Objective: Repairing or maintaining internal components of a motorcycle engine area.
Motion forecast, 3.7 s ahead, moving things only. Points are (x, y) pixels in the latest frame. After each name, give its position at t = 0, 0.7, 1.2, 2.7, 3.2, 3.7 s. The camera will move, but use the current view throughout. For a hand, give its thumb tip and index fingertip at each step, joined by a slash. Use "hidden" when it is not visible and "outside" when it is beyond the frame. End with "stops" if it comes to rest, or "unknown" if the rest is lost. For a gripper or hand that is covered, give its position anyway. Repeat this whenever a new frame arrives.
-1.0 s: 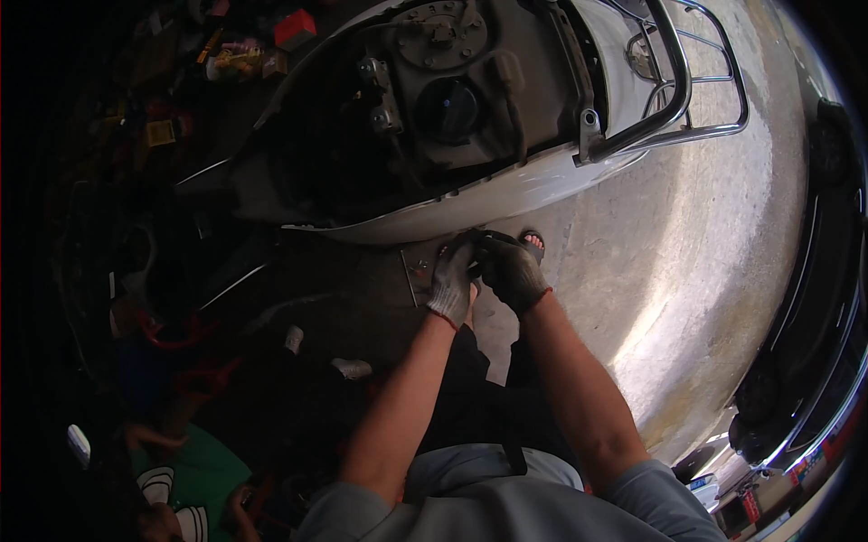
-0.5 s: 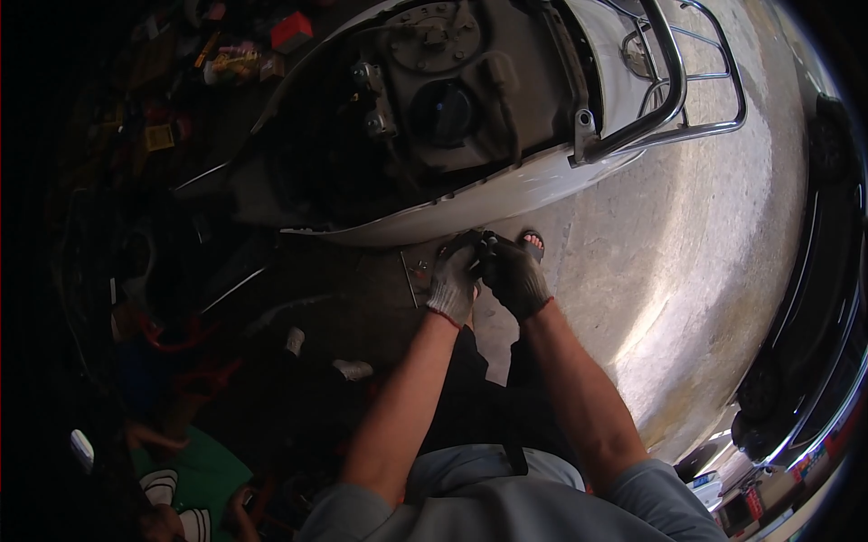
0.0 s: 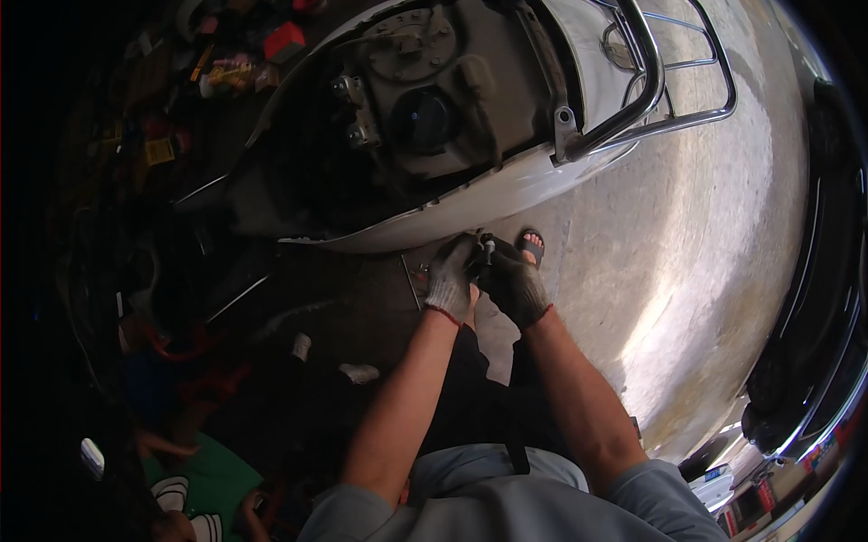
left hand: (475, 245)/(478, 239) (470, 235)/(472, 232) (471, 234)/(471, 230) (423, 252)/(433, 263) (424, 267)/(453, 258) (419, 303)/(429, 295)
right hand: (489, 254)/(481, 239) (482, 254)/(474, 251) (484, 250)/(475, 245) (487, 258)/(482, 254) (490, 271)/(486, 262) (493, 332)/(496, 314)

